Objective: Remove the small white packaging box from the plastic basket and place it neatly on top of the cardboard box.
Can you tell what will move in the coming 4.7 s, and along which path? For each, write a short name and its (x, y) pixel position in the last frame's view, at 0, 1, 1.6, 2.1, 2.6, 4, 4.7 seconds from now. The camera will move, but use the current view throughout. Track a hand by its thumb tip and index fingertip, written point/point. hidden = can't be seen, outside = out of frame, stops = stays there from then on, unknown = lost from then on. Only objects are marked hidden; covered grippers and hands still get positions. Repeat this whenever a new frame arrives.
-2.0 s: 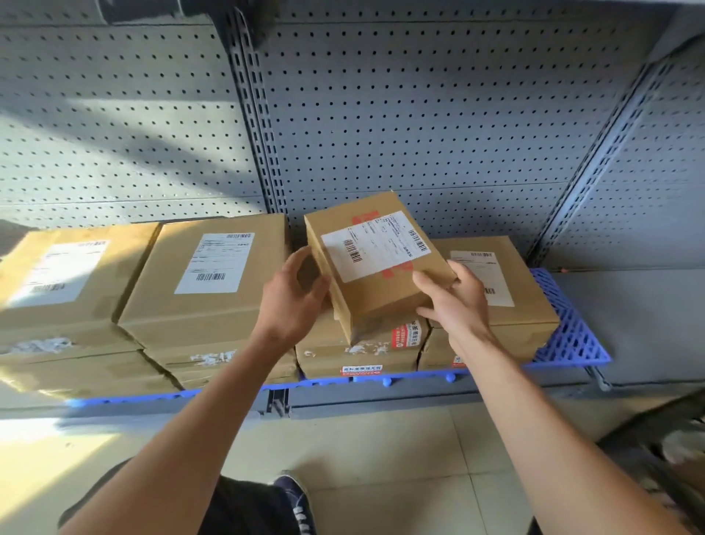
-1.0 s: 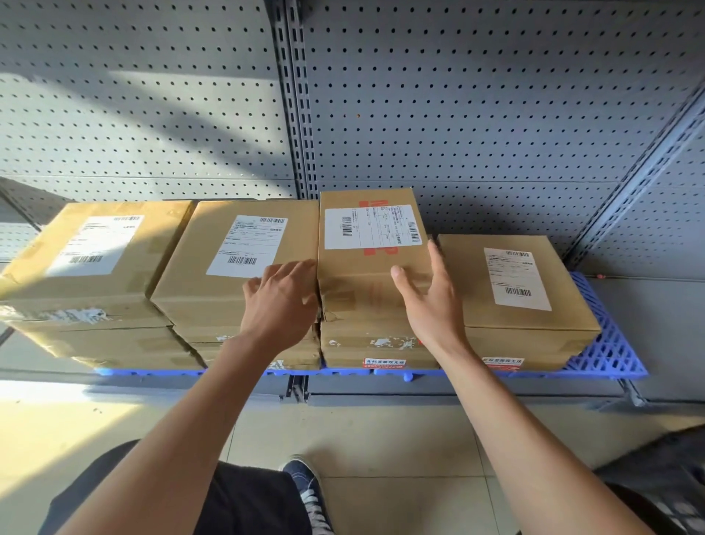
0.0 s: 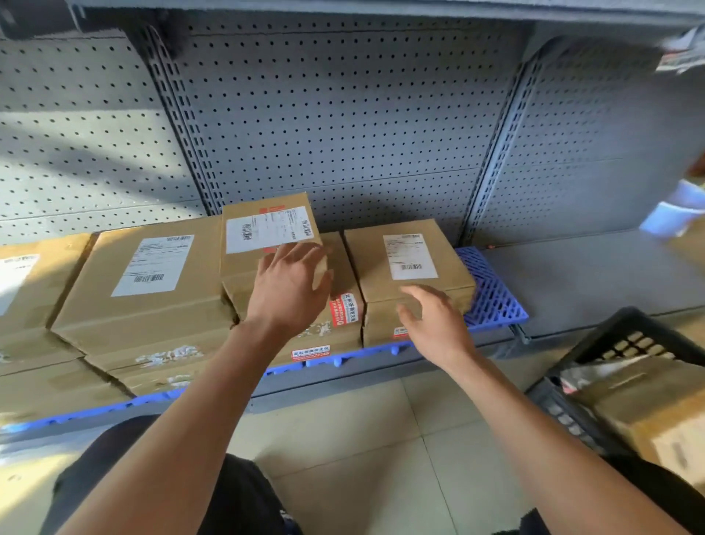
small cardboard box with white label: hidden outside (685, 433) (688, 416) (688, 329) (418, 214) (365, 228)
left hand: (327, 271)/(327, 249) (684, 424)/(676, 401) (656, 441)/(653, 401) (655, 408)/(655, 388) (631, 355)/(647, 318) (397, 255)/(396, 213) (331, 257)/(323, 225)
right hand: (401, 304)/(402, 287) outside (694, 489)/outside outside outside (425, 268)/(444, 223) (383, 265)/(391, 220)

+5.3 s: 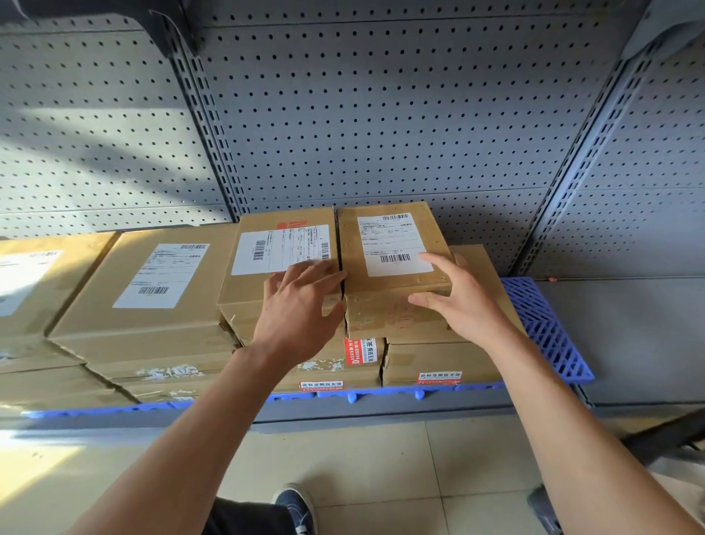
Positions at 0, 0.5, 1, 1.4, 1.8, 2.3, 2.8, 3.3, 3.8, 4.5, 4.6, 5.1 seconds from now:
left hand: (345, 298)/(343, 264) (346, 299)/(344, 267) (375, 295)/(371, 266) (483, 320)/(478, 286) (670, 451)/(659, 408) outside outside outside outside outside outside outside
right hand: (408, 295)/(419, 251) (406, 294)/(417, 255) (435, 298)/(445, 258) (530, 343)/(525, 310) outside outside outside outside unknown

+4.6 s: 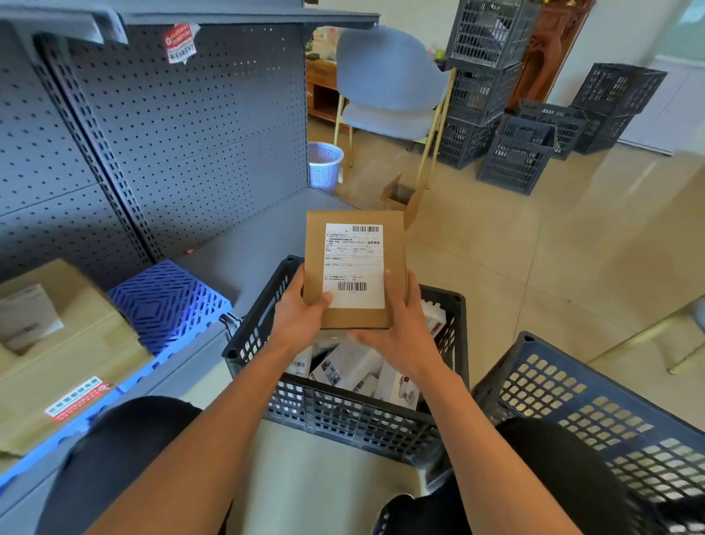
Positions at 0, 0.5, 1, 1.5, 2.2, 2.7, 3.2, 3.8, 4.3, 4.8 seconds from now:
small cardboard box with white label: (355, 268) (269, 257) (139, 272) (49, 248) (57, 256) (45, 273) stops
left hand: (330, 292)/(315, 261) (236, 284)/(217, 254) (84, 314)/(62, 282) outside outside outside outside outside outside (11, 305)/(13, 281)
right hand: (351, 332)/(389, 268) (269, 326)/(297, 258) (146, 350)/(148, 284) (73, 324)/(57, 258) (74, 303)/(65, 247) (51, 292)/(38, 249) (48, 286)/(27, 255) (52, 287)/(25, 256) (21, 286)/(8, 260) (105, 274)/(89, 254)

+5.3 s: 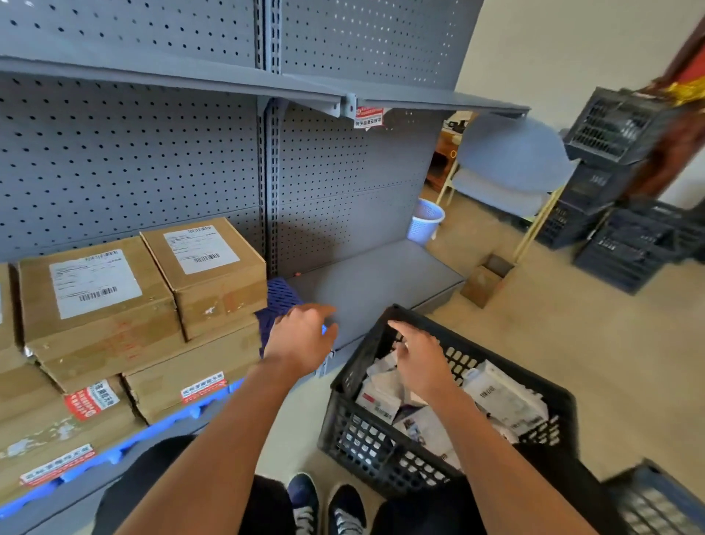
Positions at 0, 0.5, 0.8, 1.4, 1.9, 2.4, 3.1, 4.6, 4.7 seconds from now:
small white packaging box: (424, 428) (424, 428) (424, 428) (424, 428) (428, 438) (421, 442) (420, 443) (273, 356) (254, 357)
small white packaging box: hidden (484, 470) (484, 470) (484, 470) (488, 468) (486, 467) (494, 449) (356, 363) (336, 363)
left hand: (333, 325)/(335, 310) (419, 347)/(420, 334) (459, 376)/(459, 363) (462, 430)/(457, 410) (446, 443)/(445, 415) (435, 445)/(428, 404) (444, 446)/(430, 401) (296, 378)/(256, 329) (267, 379)/(223, 328)
right hand: (402, 343)/(392, 320) (467, 386)/(459, 361) (504, 420)/(499, 396) (492, 456)/(498, 438) (482, 450)/(501, 431) (471, 458)/(503, 435) (477, 437)/(504, 421) (331, 375)/(362, 315) (307, 373)/(343, 313)

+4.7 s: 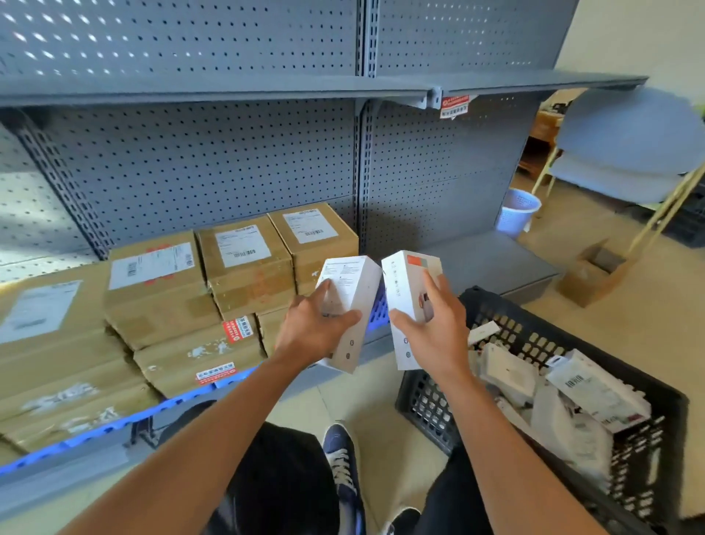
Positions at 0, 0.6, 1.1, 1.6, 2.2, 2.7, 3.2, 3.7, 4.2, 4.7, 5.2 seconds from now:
small white packaging box: (347, 309) (195, 317) (30, 369) outside outside outside outside outside outside outside outside
small white packaging box: (413, 306) (270, 302) (145, 337) outside outside outside outside outside stops
left hand: (360, 310)/(328, 275) (199, 321)/(167, 291) (7, 380)/outside outside outside outside outside outside outside outside outside
right hand: (390, 310)/(421, 269) (246, 312)/(272, 264) (106, 360)/(135, 296) outside outside outside outside outside outside outside outside

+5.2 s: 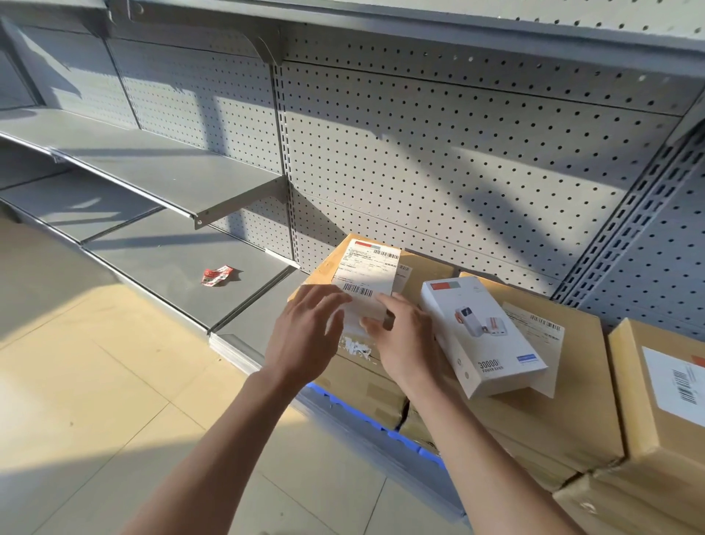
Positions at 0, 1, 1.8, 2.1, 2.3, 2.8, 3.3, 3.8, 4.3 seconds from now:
small white packaging box: (365, 281) (334, 267) stops
small white packaging box: (481, 334) (481, 334) (459, 325) (470, 327) (474, 325) (479, 286) (466, 268) (464, 271) (454, 296)
left hand: (340, 311)/(347, 299) (290, 309)/(314, 278) (390, 317)/(395, 304) (429, 331)/(441, 320) (439, 331)/(451, 317) (457, 312)/(473, 329) (457, 283)/(467, 275) (451, 312)/(431, 273) (435, 327)/(434, 294)
right hand: (363, 316)/(373, 293) (346, 303)/(341, 279) (449, 323)/(452, 301) (460, 362)/(474, 315) (469, 350)/(481, 319) (481, 322)/(537, 272) (506, 296)/(496, 276) (504, 309)/(503, 271) (467, 333)/(473, 286)

